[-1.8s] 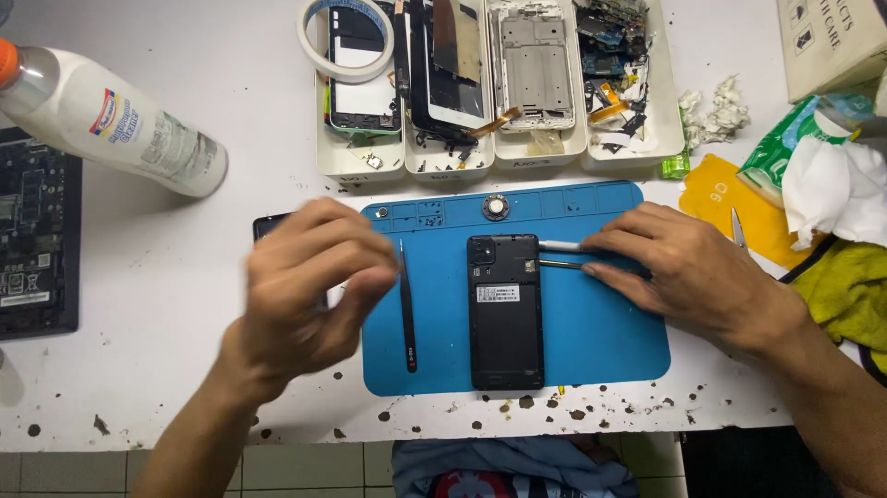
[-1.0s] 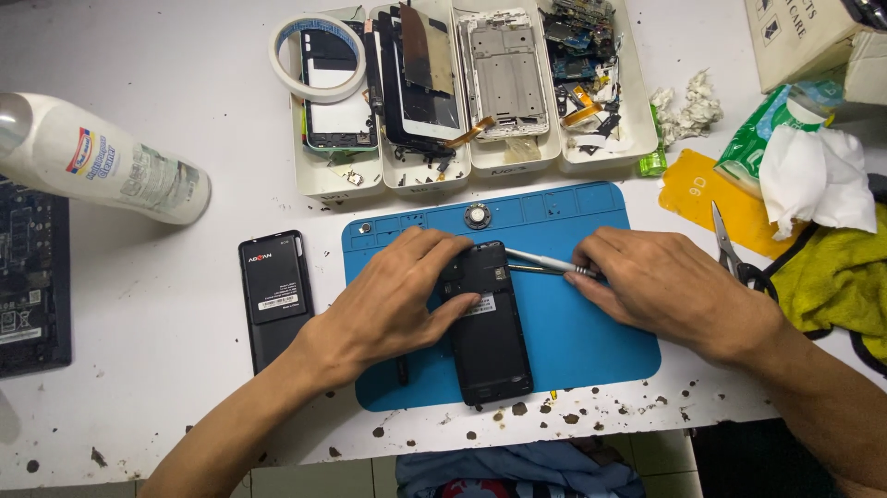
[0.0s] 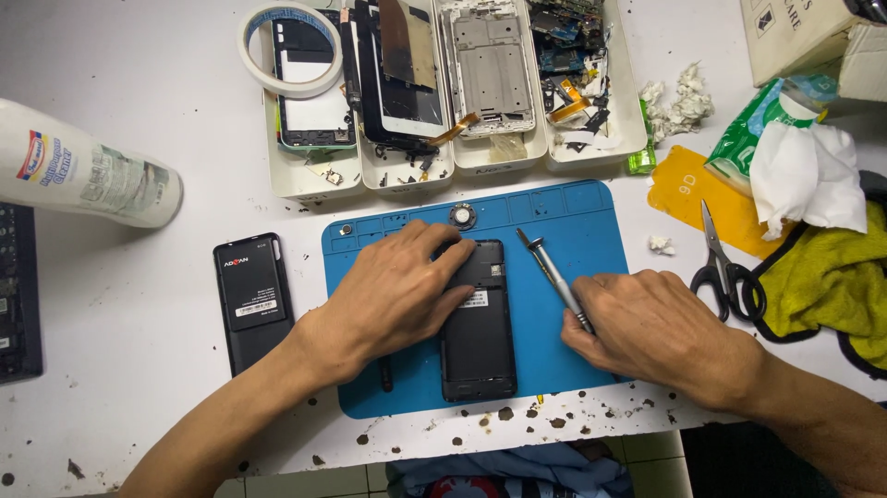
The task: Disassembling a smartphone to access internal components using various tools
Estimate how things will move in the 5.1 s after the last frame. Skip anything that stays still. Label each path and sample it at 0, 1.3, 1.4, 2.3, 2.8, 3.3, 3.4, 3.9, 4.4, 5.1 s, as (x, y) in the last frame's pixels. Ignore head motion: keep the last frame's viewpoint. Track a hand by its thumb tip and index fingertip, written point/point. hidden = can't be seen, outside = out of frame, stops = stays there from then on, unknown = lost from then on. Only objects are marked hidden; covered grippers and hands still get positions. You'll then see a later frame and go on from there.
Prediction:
black smartphone body: (475, 321) (488, 314) (489, 312) (490, 315) (488, 324) (365, 339) (330, 349) (381, 346) (458, 332) (464, 325)
black plastic phone midframe: (475, 315) (488, 308) (489, 307) (490, 309) (489, 318) (363, 334) (327, 344) (379, 341) (457, 327) (462, 319)
silver precision screwdriver: (561, 284) (584, 262) (586, 262) hidden hidden (561, 289) stops
thin metal pry tool: (543, 266) (568, 309) stops
left hand: (471, 292)/(468, 243) (485, 394)/(467, 362) (483, 393)/(468, 362) (482, 408)/(452, 339) (464, 381)/(432, 305) (375, 364)/(346, 305) (343, 371)/(307, 309) (388, 367)/(356, 309) (467, 350)/(433, 283) (459, 344)/(419, 286)
right hand: (571, 315)/(602, 315) (589, 312)/(637, 314) (587, 318)/(633, 316) (528, 417)/(472, 237) (516, 413)/(475, 249) (509, 304)/(502, 195) (518, 279)/(498, 237) (481, 280)/(492, 279) (547, 186)/(548, 176) (548, 210)/(552, 202)

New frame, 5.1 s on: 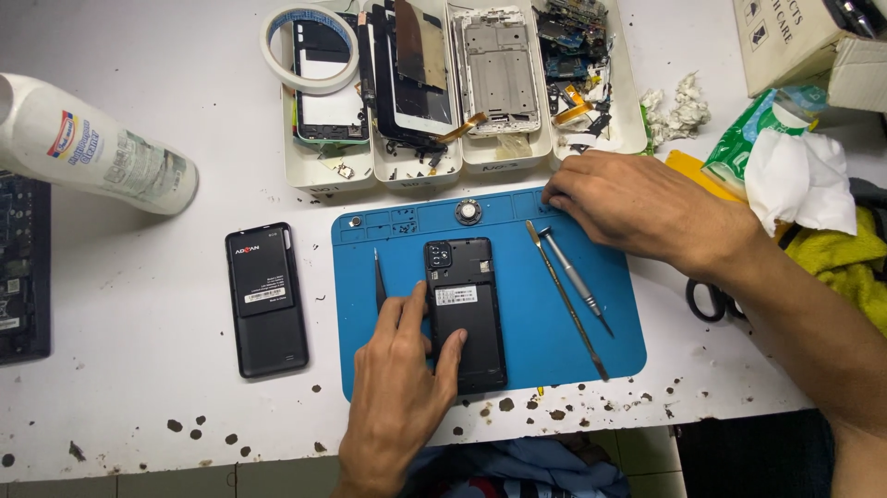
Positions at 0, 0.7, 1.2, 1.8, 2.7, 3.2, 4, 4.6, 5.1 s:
black plastic phone midframe: (464, 311) (461, 309) (464, 308) (462, 305) (463, 291) (489, 234) (561, 183) (498, 205) (497, 212)
left hand: (461, 334)/(423, 278) (423, 317)/(405, 242) (445, 400)/(433, 247) (440, 399)/(422, 244) (443, 260)/(448, 205) (453, 210)/(441, 156) (399, 167)/(397, 195) (450, 224)/(454, 209) (461, 232)/(453, 235)
right hand: (549, 207)/(553, 201) (503, 383)/(479, 235) (510, 405)/(482, 233) (510, 402)/(493, 226) (512, 405)/(519, 218) (540, 293)/(525, 281) (570, 242)/(549, 231) (544, 251)/(522, 233) (533, 268)/(525, 257)

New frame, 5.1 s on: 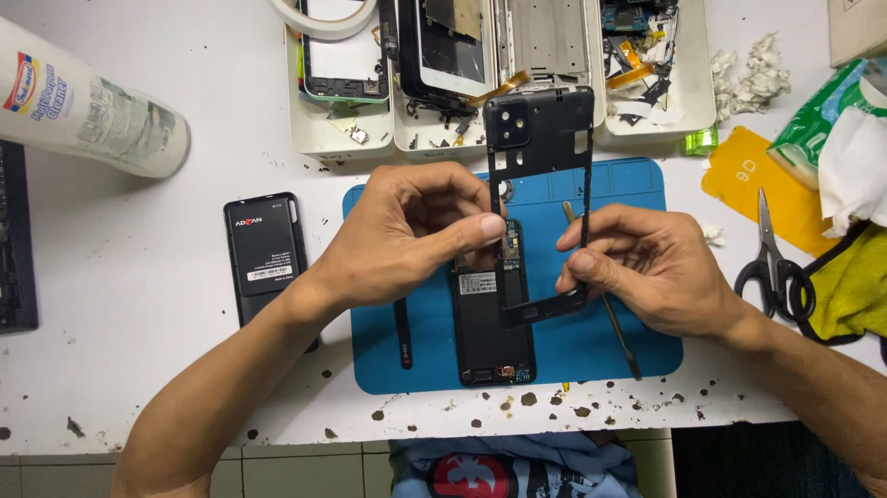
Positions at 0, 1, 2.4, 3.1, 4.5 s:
black plastic phone midframe: (541, 201) (516, 233) (506, 253) (521, 216) (521, 234)
left hand: (504, 228)/(492, 229) (486, 198)/(473, 140) (433, 119)/(457, 139) (466, 170)/(480, 173) (499, 211)/(514, 178)
right hand: (574, 264)/(562, 250) (552, 287)/(549, 276) (552, 295)/(538, 286) (566, 272)/(549, 263) (580, 272)/(588, 218)

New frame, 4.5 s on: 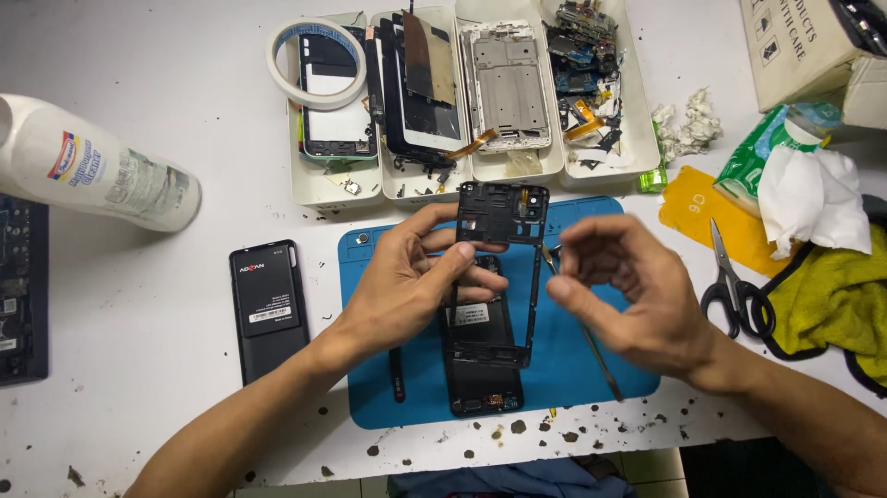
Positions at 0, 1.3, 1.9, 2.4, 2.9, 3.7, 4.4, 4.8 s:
black plastic phone midframe: (496, 267) (501, 303) (502, 298) (515, 285) (524, 329) (513, 322) (496, 284) (498, 328)
left hand: (475, 247)/(488, 218) (425, 186)/(444, 217) (463, 237)/(471, 211) (464, 262)/(474, 183) (485, 284)/(487, 212) (473, 231)/(480, 223) (463, 306)/(438, 201) (467, 331)/(477, 239)
right hand: (550, 298)/(554, 250) (541, 291)/(527, 269) (544, 288)/(530, 266) (554, 270)/(541, 248) (540, 301)/(521, 281) (547, 307)/(525, 331) (532, 296)/(515, 309) (541, 306)/(536, 216)

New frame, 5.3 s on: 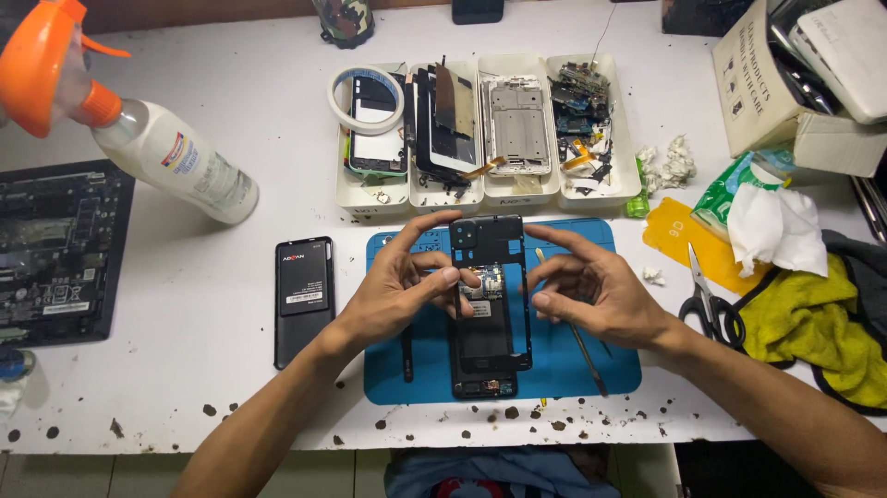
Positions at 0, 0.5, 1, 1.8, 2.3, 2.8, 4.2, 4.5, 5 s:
black plastic phone midframe: (491, 290) (496, 306) (501, 310) (496, 319) (479, 327) (485, 328) (473, 294) (474, 294) (483, 286)
left hand: (456, 275)/(463, 212) (472, 297)/(476, 232) (474, 299)/(478, 238) (454, 270)/(465, 251) (441, 245)/(453, 252) (453, 270)/(462, 261) (438, 254)/(441, 225) (439, 254)/(442, 225) (446, 260)/(451, 226)
right hand: (537, 300)/(528, 227) (531, 302)/(525, 228) (536, 280)/(524, 242) (525, 280)/(511, 251) (501, 283)/(493, 253) (513, 288)/(505, 256) (519, 282)/(503, 263) (514, 291)/(501, 275) (520, 284)/(508, 274)

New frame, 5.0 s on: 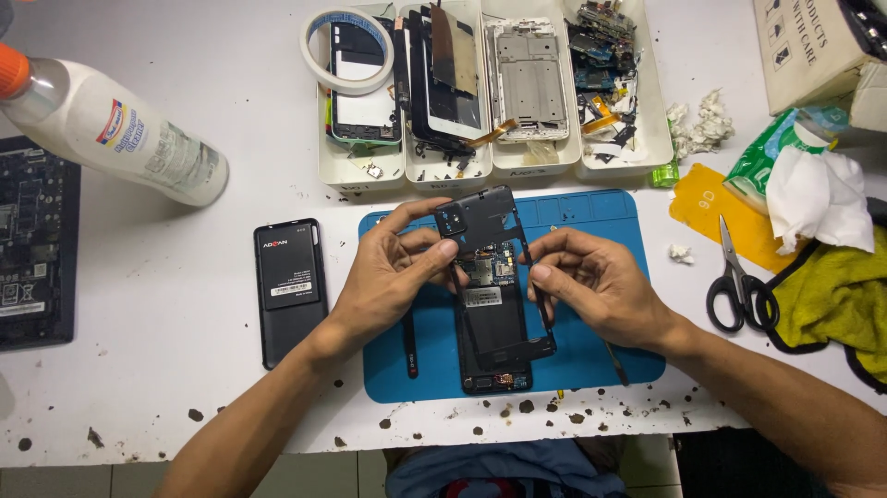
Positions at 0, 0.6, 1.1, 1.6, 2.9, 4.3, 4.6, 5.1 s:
black plastic phone midframe: (495, 274) (499, 242) (517, 216) (512, 219) (500, 223) (522, 187) stops
left hand: (453, 247)/(456, 206) (463, 260)/(472, 238) (444, 230)/(446, 248) (474, 275)/(483, 251) (443, 232)/(453, 226) (439, 225)/(444, 230) (419, 211)/(438, 240) (434, 220)/(444, 240)
right hand: (538, 271)/(523, 258) (537, 264)/(521, 254) (551, 243)/(538, 232) (546, 248)/(531, 238) (536, 263)/(518, 259) (555, 238)/(540, 224) stops

